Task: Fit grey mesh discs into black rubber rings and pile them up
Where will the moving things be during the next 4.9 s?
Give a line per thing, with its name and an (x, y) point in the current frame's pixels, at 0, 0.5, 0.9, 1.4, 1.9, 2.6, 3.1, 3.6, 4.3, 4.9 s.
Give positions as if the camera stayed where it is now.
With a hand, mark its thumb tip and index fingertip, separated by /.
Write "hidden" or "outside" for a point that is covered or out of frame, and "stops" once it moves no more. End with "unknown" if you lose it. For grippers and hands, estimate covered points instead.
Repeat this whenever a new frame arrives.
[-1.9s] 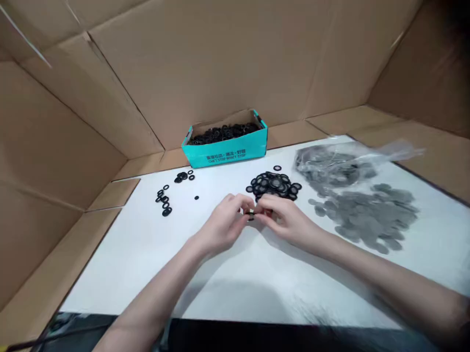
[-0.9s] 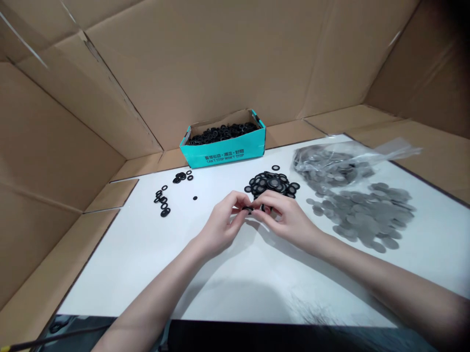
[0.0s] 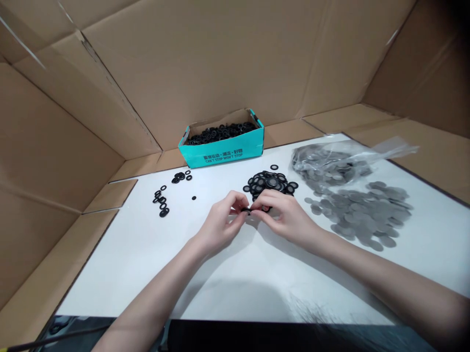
left hand: (245, 213)/(246, 209) (247, 211)/(247, 208) (245, 218)/(248, 211) (248, 213)/(247, 209) (246, 217)/(246, 209) (245, 217)/(252, 217) (245, 211)/(248, 208) (244, 216)/(249, 214) (246, 215)/(247, 211) (254, 219)/(254, 204)

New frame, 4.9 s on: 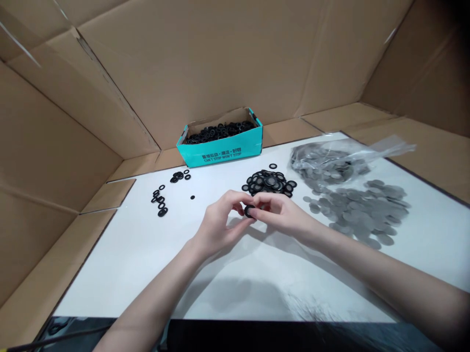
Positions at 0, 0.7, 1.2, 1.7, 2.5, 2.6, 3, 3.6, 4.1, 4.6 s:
black rubber ring with grey mesh: (249, 211) (251, 210) (252, 210) (254, 206) (260, 195) (260, 195) (261, 194) (256, 203) (270, 180) hidden
black rubber ring: (162, 212) (162, 212) (162, 212) (162, 212) (165, 210) (164, 210) (209, 197) (248, 209) (237, 205) (241, 208)
left hand: (252, 218)/(253, 202) (262, 317)/(287, 342) unknown
right hand: (246, 211)/(250, 215) (249, 209)/(252, 212) (251, 210)/(252, 213) (255, 205)/(255, 208) (260, 196)/(261, 199) (260, 195)/(261, 198) (257, 195)/(258, 196) (249, 208)/(251, 212) (271, 182)/(272, 180) (260, 193)/(260, 198)

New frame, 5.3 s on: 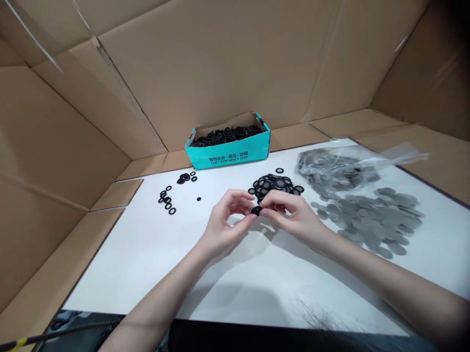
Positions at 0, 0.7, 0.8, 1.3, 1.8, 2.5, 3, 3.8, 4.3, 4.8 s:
black rubber ring: (256, 210) (249, 202) (247, 202) (251, 209) (252, 210) (251, 212) (251, 213) (255, 212) (254, 213) (254, 219)
small black rubber plug: (256, 210) (271, 190) (285, 166) (266, 161) stops
grey mesh disc: hidden hidden hidden hidden hidden (320, 211) (321, 212) (268, 202) (256, 213) (255, 219)
left hand: (256, 215)/(252, 201) (252, 206)/(243, 195) (248, 204)/(242, 194) (250, 209)/(249, 202) (250, 212)/(253, 210) (249, 214)/(253, 212) (248, 215)/(254, 213) (256, 217)/(252, 207) (258, 218)/(254, 203) (255, 216)/(255, 207)
right hand: (261, 208)/(262, 214) (273, 187)/(273, 190) (283, 172)/(283, 167) (300, 169)/(293, 169) (333, 202)/(333, 200) (317, 205)/(320, 208) (309, 208)/(320, 210) (267, 205)/(270, 202) (257, 213)/(259, 218) (255, 221)/(261, 226)

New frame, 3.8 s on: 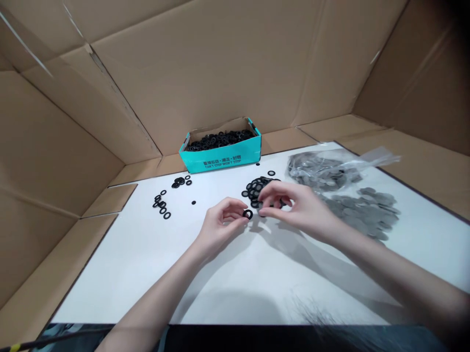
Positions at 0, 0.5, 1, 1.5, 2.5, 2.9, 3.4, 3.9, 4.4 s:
grey mesh disc: (260, 204) (249, 215) (249, 221) (248, 220) stops
left hand: (249, 219)/(246, 210) (251, 220)/(247, 205) (248, 219)/(248, 210) (244, 220)/(245, 215) (245, 218)/(248, 215) (244, 221)/(248, 219) (249, 220)/(245, 216) (247, 222)/(245, 218) (249, 221)/(243, 210)
right hand: (258, 208)/(262, 205) (250, 215)/(252, 220) (249, 223)/(254, 228) (249, 222)/(261, 227) (251, 219)/(261, 224) (250, 220)/(262, 225) (251, 219)/(253, 223) (251, 220)/(257, 226) (253, 217)/(252, 223)

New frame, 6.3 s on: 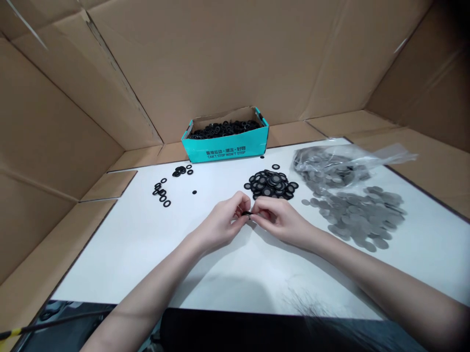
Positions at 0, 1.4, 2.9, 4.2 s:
black rubber ring: (248, 213) (248, 211) (254, 212) (261, 199)
grey mesh disc: (248, 213) (248, 211) (254, 212) (261, 199)
left hand: (247, 216)/(247, 214) (248, 215)/(248, 210) (257, 221)/(260, 205) (240, 207)/(250, 191)
right hand: (253, 215)/(261, 222) (253, 213)/(256, 218) (248, 212)/(250, 217) (258, 198)/(263, 201)

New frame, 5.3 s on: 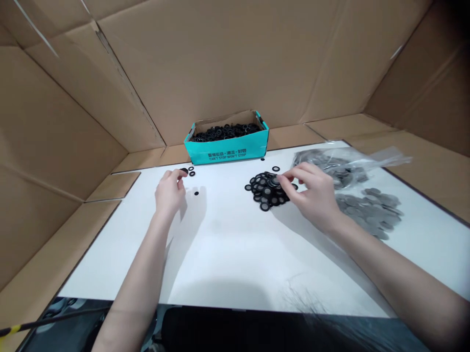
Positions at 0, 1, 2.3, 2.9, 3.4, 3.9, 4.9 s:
black rubber ring: hidden (158, 189) (198, 181) (242, 212) (243, 212) (242, 213) (243, 209)
grey mesh disc: hidden hidden (308, 187) (244, 209) stops
left hand: (179, 182)/(187, 177) (166, 193)/(166, 189) (197, 181)/(198, 178) (245, 211)/(245, 206) (247, 213)/(249, 204) (245, 212)/(248, 203) (240, 210)/(247, 211)
right hand: (281, 175)/(282, 186) (331, 198)/(333, 194) (309, 182)/(312, 190) (247, 207)/(247, 210) (247, 211)/(250, 219) (245, 216)/(248, 222) (250, 214)/(252, 219)

